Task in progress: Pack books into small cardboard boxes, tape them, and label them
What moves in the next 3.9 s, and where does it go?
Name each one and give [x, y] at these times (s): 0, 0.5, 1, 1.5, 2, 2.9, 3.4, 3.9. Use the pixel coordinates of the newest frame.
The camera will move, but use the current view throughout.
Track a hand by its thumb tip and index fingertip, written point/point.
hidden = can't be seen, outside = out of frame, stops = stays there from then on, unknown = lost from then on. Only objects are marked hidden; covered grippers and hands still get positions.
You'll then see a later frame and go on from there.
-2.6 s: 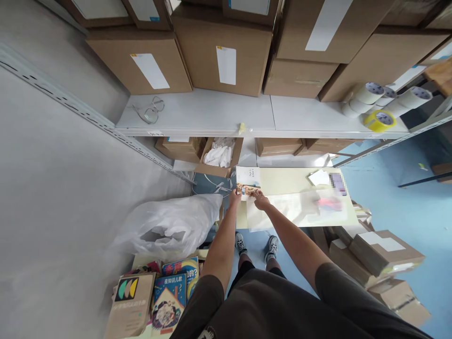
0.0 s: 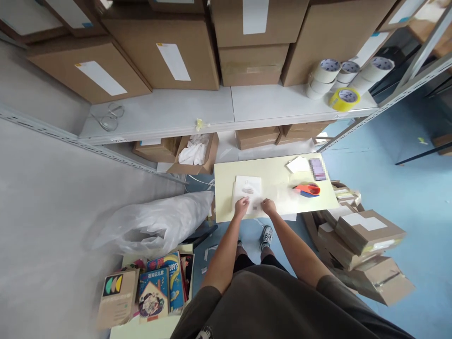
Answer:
small white-covered book: [248, 193] [240, 195] [246, 189] [253, 196] [248, 190] [250, 191] [227, 178] [233, 182]
translucent white wrapping sheet: [265, 197] [257, 196] [254, 195] [253, 199] [248, 193] [250, 192] [227, 179] [233, 182]
left hand: [248, 201]/[248, 198] [233, 204]/[230, 202] [253, 201]/[247, 195] [245, 203]/[243, 199] [249, 200]/[245, 194] [243, 202]/[240, 197] [219, 188]/[218, 184] [211, 192]/[208, 185]

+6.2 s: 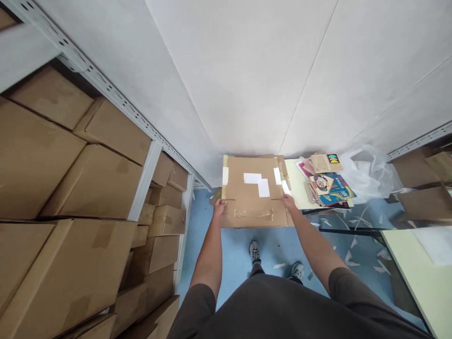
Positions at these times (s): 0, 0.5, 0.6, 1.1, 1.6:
brown cardboard box with white labels: [254, 191] [257, 189] [262, 189] [372, 206] outside
left hand: [228, 200]/[225, 201] [230, 197]/[226, 195] [233, 199]/[228, 195] [315, 193]/[308, 185] [439, 222]/[428, 212]

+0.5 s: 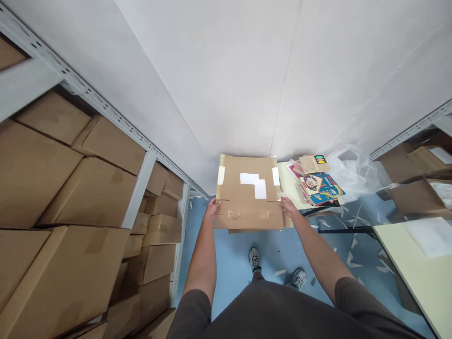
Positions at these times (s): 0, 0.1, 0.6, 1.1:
brown cardboard box with white labels: [249, 192] [253, 191] [353, 200] outside
left hand: [223, 201]/[220, 200] [225, 204]/[222, 200] [301, 191]/[295, 185] [419, 212]/[409, 204]

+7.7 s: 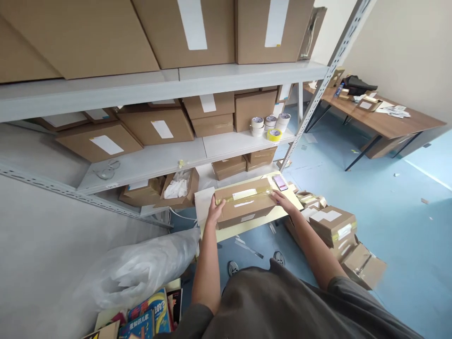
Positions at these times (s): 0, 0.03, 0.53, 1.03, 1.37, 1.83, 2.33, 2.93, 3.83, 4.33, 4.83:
brown cardboard box with white labels: [244, 201] [244, 201] [241, 209] [243, 206] [259, 198] [264, 206] [264, 204] [265, 206] [271, 206] stops
orange and blue tape dispenser: hidden hidden [275, 198] [284, 194] [300, 181] [306, 180] [287, 188] [276, 198] [291, 197] stops
left hand: [225, 199]/[216, 191] [224, 199]/[217, 191] [227, 210]/[216, 205] [231, 204]/[219, 199] [246, 195]/[235, 187] [253, 202]/[240, 194] [253, 201]/[240, 194] [249, 201]/[237, 196] [283, 187]/[279, 193] [280, 185]/[274, 184] [266, 190]/[262, 190]
right hand: [273, 193]/[271, 191] [273, 193]/[271, 191] [280, 204]/[276, 200] [286, 197]/[286, 197] [302, 187]/[304, 189] [309, 186]/[313, 189] [294, 192]/[291, 192] [280, 200]/[279, 199] [298, 202]/[292, 200] stops

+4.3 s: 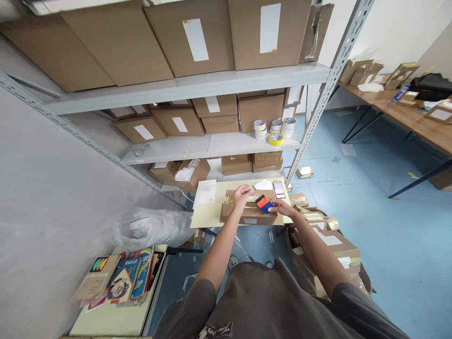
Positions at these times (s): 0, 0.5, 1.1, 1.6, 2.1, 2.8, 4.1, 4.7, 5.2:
orange and blue tape dispenser: [265, 204] [264, 205] [265, 205] [266, 207] [268, 207] [256, 199] [251, 199] [248, 198] [247, 199]
left hand: [253, 189]/[250, 186] [240, 191]/[239, 190] [252, 192]/[250, 195] [261, 200]/[254, 197] [256, 187]/[253, 184] [230, 191]/[228, 191] [212, 196]/[211, 195] [213, 201]/[211, 200] unknown
right hand: [268, 211]/[267, 208] [268, 212]/[266, 209] [268, 212]/[267, 209] [269, 215]/[271, 212] [271, 217]/[271, 212] [258, 201]/[267, 203] [250, 198]/[260, 201] [247, 198]/[255, 197] [246, 199]/[254, 198]

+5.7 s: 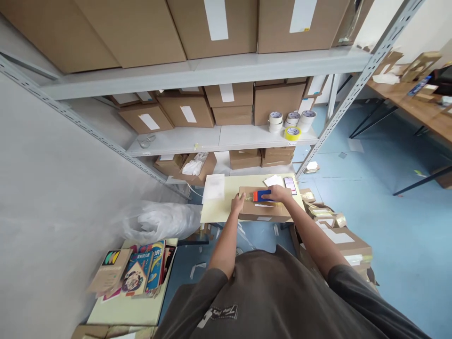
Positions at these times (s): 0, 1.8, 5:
brown cardboard box with white labels: [263, 205] [267, 203] [243, 188]
orange and blue tape dispenser: [263, 196] [308, 211] [286, 209]
left hand: [246, 192]/[244, 193] [249, 191]/[245, 191] [225, 202]/[218, 196]
right hand: [261, 197]/[269, 194] [304, 211]/[309, 213] [262, 199]/[265, 194]

